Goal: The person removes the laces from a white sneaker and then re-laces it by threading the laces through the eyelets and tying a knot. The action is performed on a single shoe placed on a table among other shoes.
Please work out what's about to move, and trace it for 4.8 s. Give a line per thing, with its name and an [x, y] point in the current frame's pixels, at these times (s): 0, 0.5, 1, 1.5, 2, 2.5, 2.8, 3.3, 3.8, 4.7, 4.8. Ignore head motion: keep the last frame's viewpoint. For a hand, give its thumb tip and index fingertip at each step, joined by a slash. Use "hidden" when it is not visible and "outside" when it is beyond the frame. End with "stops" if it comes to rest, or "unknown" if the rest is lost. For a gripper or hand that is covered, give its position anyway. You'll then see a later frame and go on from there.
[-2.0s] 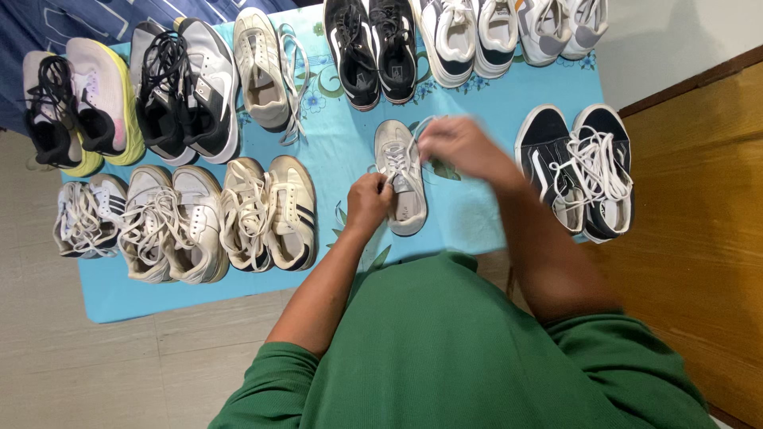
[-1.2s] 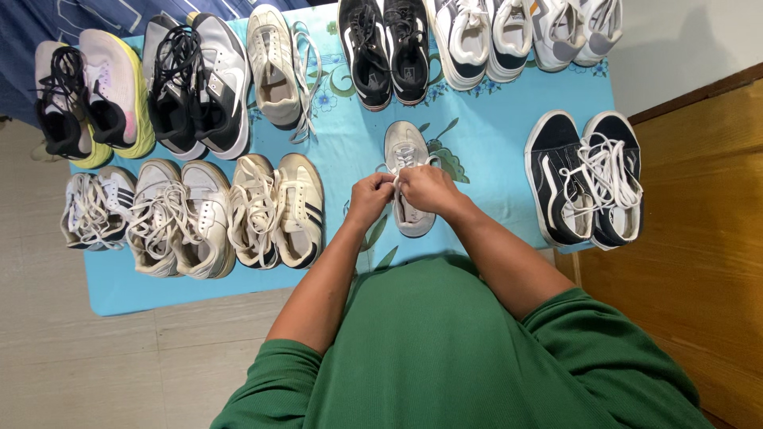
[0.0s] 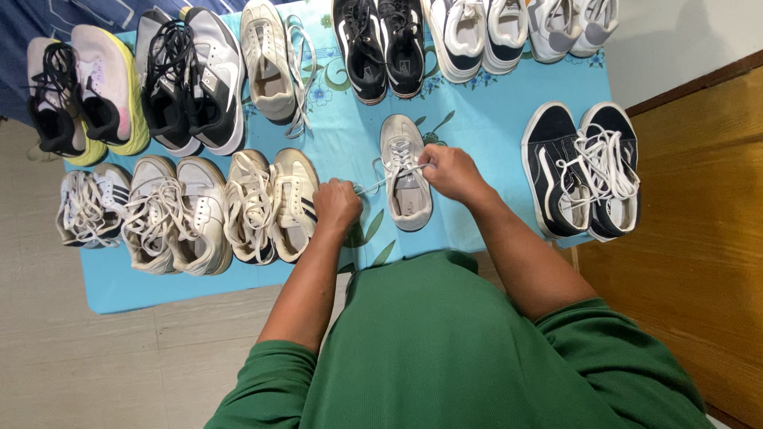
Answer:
white shoelace: [397, 172] [394, 169] [397, 170] [398, 171] [403, 173] [410, 167] [406, 160] [412, 158] [412, 154] [407, 165] [409, 168]
left hand: [351, 194]/[350, 191] [374, 188]/[372, 189] [371, 195]/[366, 187] [371, 195]/[366, 193] [383, 185]/[383, 168] [405, 163]/[403, 158] [392, 121]/[399, 114] [408, 111]/[415, 96] [412, 129]/[398, 130] [383, 140]/[384, 137] [396, 160]/[399, 156]
right hand: [427, 170]/[422, 163] [416, 170]/[422, 146] [417, 196]/[429, 180] [419, 191]/[426, 179] [416, 190]/[422, 172] [404, 177]/[406, 162] [413, 164]/[415, 166] [431, 147]/[430, 137] [421, 139]/[421, 124] [420, 187]/[427, 176] [421, 188]/[427, 180]

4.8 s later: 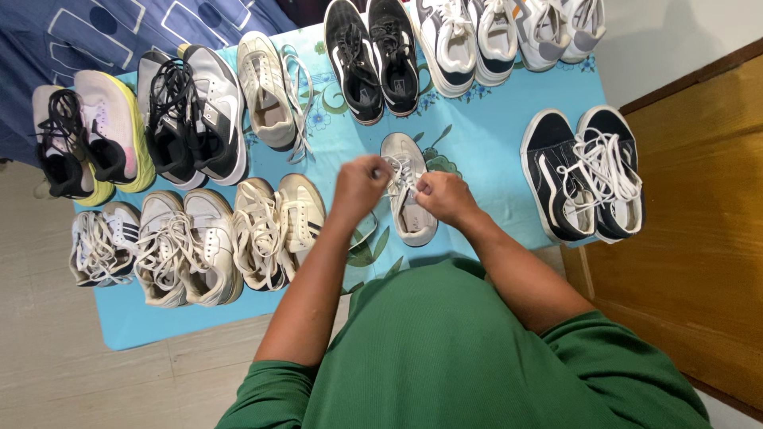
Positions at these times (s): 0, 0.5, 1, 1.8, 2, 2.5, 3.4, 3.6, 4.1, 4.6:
white shoelace: [401, 179] [405, 176] [404, 179] [416, 186] [416, 183] [419, 188] [408, 179] stops
left hand: [387, 172]/[390, 168] [409, 188]/[404, 191] [408, 190]/[405, 192] [401, 192]/[401, 188] [408, 188]/[409, 183] [402, 185]/[413, 170] [393, 188]/[396, 178] [401, 186]/[402, 182] stops
right hand: [415, 197]/[420, 189] [419, 188]/[420, 186] [417, 191]/[415, 188] [483, 194]/[481, 189] [429, 189]/[423, 178] [476, 212]/[477, 211] [440, 191]/[438, 183] [424, 191]/[423, 182] [417, 186]/[422, 193] [414, 185]/[419, 188]

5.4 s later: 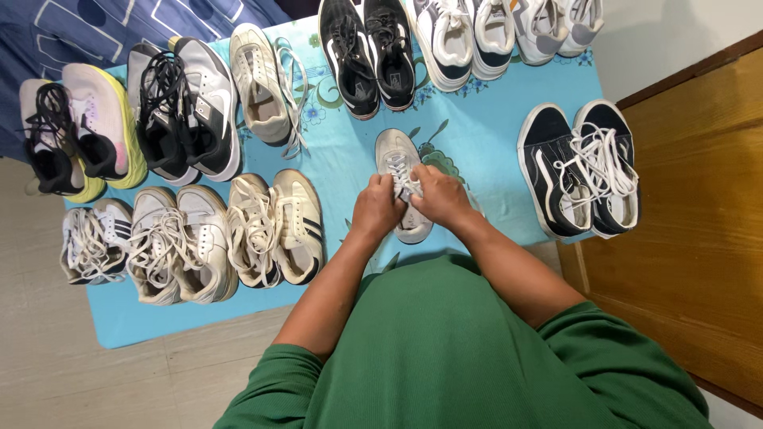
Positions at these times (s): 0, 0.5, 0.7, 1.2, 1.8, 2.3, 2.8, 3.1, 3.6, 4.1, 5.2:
white shoelace: [402, 178] [403, 178] [402, 177] [400, 183] [395, 183] [391, 177] [389, 176] [392, 169] [385, 156] [391, 166] [393, 155]
left hand: [399, 198]/[390, 185] [395, 201]/[396, 190] [404, 199]/[403, 189] [398, 203]/[395, 181] [396, 198]/[386, 194] [386, 203]/[375, 194] [370, 171]/[371, 163] [400, 162]/[398, 151] [382, 112]/[369, 126] [380, 112]/[382, 91] [385, 149]/[379, 139]
right hand: [413, 194]/[416, 176] [417, 193]/[419, 178] [416, 194]/[418, 177] [414, 194]/[417, 187] [408, 199]/[415, 198] [405, 200]/[419, 200] [414, 166]/[431, 176] [389, 136]/[414, 145] [393, 152]/[386, 143] [378, 154]/[376, 153] [397, 128]/[389, 130]

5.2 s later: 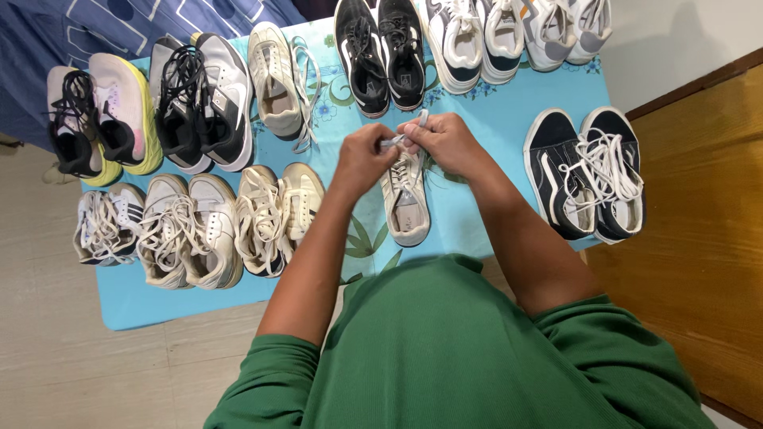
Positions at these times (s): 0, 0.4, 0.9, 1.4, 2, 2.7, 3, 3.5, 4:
white shoelace: [403, 155] [401, 185] [402, 183] [402, 185] [406, 174] [405, 174] [405, 175] [406, 180] [411, 181]
left hand: [395, 149]/[390, 139] [347, 184]/[350, 175] [384, 188]/[379, 187] [379, 185]/[374, 184] [401, 171]/[403, 171] [399, 177]/[396, 179] [404, 178]/[405, 166] [399, 171]/[401, 165] [408, 182]/[406, 177]
right hand: [408, 129]/[401, 131] [465, 174]/[478, 172] [423, 192]/[426, 190] [429, 179]/[430, 187] [412, 166]/[404, 156] [411, 169]/[413, 160] [408, 171]/[413, 163] [408, 177]/[403, 162] [415, 182]/[411, 164]

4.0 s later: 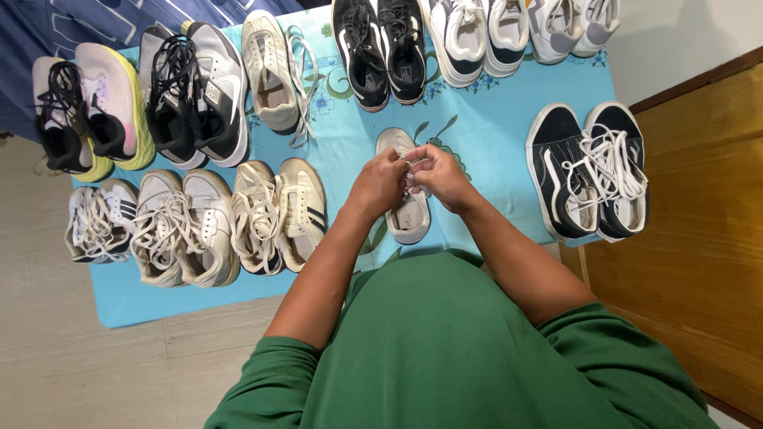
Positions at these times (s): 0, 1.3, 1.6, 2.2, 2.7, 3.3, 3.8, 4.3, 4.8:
left hand: [406, 178]/[404, 173] [394, 177]/[397, 171] [387, 173]/[384, 170] [386, 178]/[386, 168] [374, 171]/[374, 168] [369, 164]/[367, 169] [364, 160]/[367, 165] [352, 158]/[358, 165] [363, 152]/[363, 162]
right hand: [413, 178]/[408, 159] [416, 176]/[417, 179] [427, 189]/[436, 192] [425, 195]/[424, 195] [421, 203]/[433, 206] [426, 194]/[433, 206] [447, 177]/[447, 193] [454, 166]/[455, 180] [444, 167]/[447, 181]

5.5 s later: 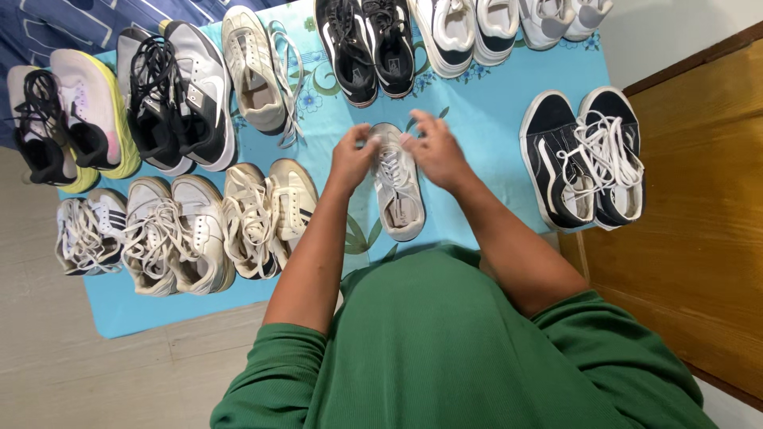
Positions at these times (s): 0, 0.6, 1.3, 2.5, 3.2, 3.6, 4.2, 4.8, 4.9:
light grey sneaker: [397, 182] [397, 182] [397, 182] [446, 157] [452, 155] stops
white shoelace: [392, 163] [393, 171] [452, 146] stops
off-white unlaced sneaker: [254, 69] [254, 69] [254, 69] [254, 69] [254, 69] [253, 71] [243, 60] [333, 156] [344, 174]
left hand: [376, 140]/[373, 134] [382, 161]/[385, 152] [375, 190]/[370, 168] [427, 200]/[421, 166] [315, 157]/[302, 133] [285, 135]/[273, 105] [274, 128]/[274, 120] [357, 216]/[356, 203] [368, 228]/[368, 211]
right hand: [406, 137]/[414, 123] [398, 165]/[395, 159] [411, 192]/[409, 163] [461, 170]/[456, 144] [368, 186]/[357, 160] [350, 166]/[340, 139] [342, 152]/[335, 126] [359, 173]/[371, 144] [359, 193]/[370, 155]

